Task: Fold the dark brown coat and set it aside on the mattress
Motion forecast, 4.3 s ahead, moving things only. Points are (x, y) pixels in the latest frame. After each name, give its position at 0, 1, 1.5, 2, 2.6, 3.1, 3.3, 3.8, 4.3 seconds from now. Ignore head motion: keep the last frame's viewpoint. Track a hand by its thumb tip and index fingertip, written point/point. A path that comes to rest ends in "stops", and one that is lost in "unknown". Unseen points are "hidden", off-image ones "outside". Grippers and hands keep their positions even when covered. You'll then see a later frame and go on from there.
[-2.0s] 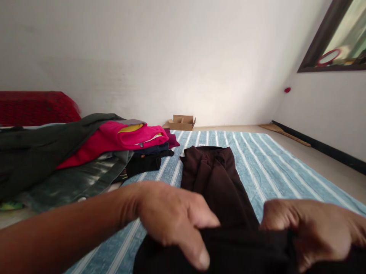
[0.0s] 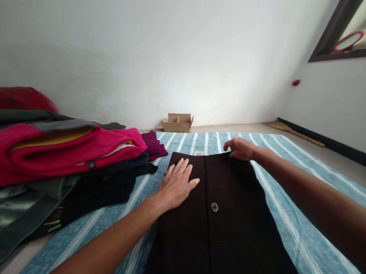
dark brown buttoned coat: (214, 209) (219, 224) (219, 224) (219, 224) (219, 224) (222, 238) (224, 241) (224, 240) (226, 238)
left hand: (197, 181)/(192, 168) (194, 166)/(189, 164) (223, 195)/(212, 176) (219, 193)/(210, 175) (215, 187)/(208, 172) outside outside outside outside
right hand: (232, 156)/(225, 153) (212, 177)/(212, 166) (214, 175)/(214, 166) (218, 169)/(219, 161) (237, 206)/(232, 197) outside outside outside outside

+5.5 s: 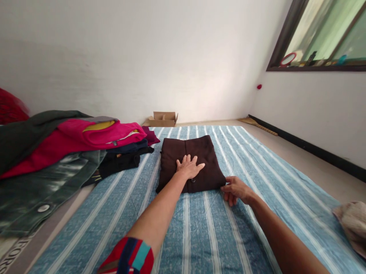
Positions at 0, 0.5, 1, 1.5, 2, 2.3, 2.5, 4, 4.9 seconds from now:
dark brown buttoned coat: (190, 163) (191, 163) (191, 163) (191, 163) (190, 164) (190, 163) (191, 164) (188, 164) (186, 170)
left hand: (204, 163)/(196, 157) (202, 160)/(195, 156) (203, 159)/(195, 156) (203, 161)/(195, 157) (203, 160)/(195, 157) (203, 160)/(195, 157) (203, 161)/(195, 157) (232, 168)/(223, 168) (162, 204)/(164, 193)
right hand: (222, 191)/(217, 187) (223, 189)/(219, 186) (224, 190)/(221, 188) (223, 189)/(224, 190) (223, 188)/(226, 189) (221, 187)/(222, 187) (222, 187)/(224, 189) (221, 183)/(225, 188) (212, 182)/(213, 181)

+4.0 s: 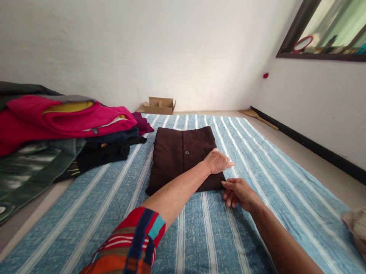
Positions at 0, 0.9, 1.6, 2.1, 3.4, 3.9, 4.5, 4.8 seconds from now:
dark brown buttoned coat: (185, 159) (182, 168) (187, 166) (182, 166) stops
left hand: (235, 166)/(224, 165) (151, 208)/(155, 193) (154, 204)/(158, 199) (155, 205)/(156, 201) (145, 207)/(143, 205) (150, 203)/(147, 202) (152, 198)/(145, 200) (155, 190)/(144, 194)
right hand: (221, 183)/(227, 188) (213, 183)/(213, 181) (169, 165)/(176, 157) (172, 162)/(177, 157) stops

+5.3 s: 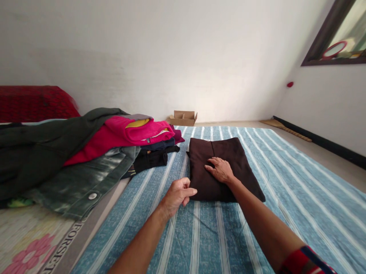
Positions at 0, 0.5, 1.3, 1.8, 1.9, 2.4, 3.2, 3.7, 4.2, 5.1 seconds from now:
left hand: (197, 190)/(186, 190) (197, 192)/(189, 193) (196, 194)/(188, 194) (198, 177)/(193, 185) (200, 178)/(193, 183) (197, 181)/(189, 185) (192, 187)/(188, 191) (191, 194)/(188, 192) unknown

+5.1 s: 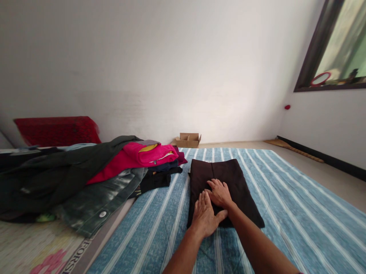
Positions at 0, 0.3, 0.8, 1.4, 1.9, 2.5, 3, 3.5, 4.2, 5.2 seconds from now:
left hand: (226, 210)/(206, 193) (230, 224)/(206, 193) (231, 228)/(206, 195) (230, 228)/(207, 195) (230, 227)/(207, 193) (220, 229)/(208, 195) (206, 225)/(202, 202) (202, 222)/(214, 202) (209, 215)/(217, 196) (211, 213)/(216, 197)
right hand: (206, 189)/(207, 183) (207, 189)/(207, 183) (206, 190)/(207, 183) (209, 186)/(209, 182) (216, 192)/(219, 184) (225, 226)/(220, 209) (220, 221)/(213, 206) (220, 220)/(213, 206) (221, 217)/(216, 203) (223, 216)/(218, 204)

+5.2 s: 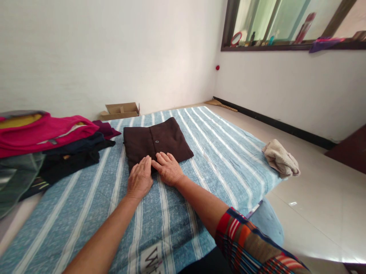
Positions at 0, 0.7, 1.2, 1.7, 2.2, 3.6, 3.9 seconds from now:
left hand: (147, 172)/(151, 158) (145, 175)/(150, 161) (144, 177)/(150, 163) (143, 179)/(149, 164) stops

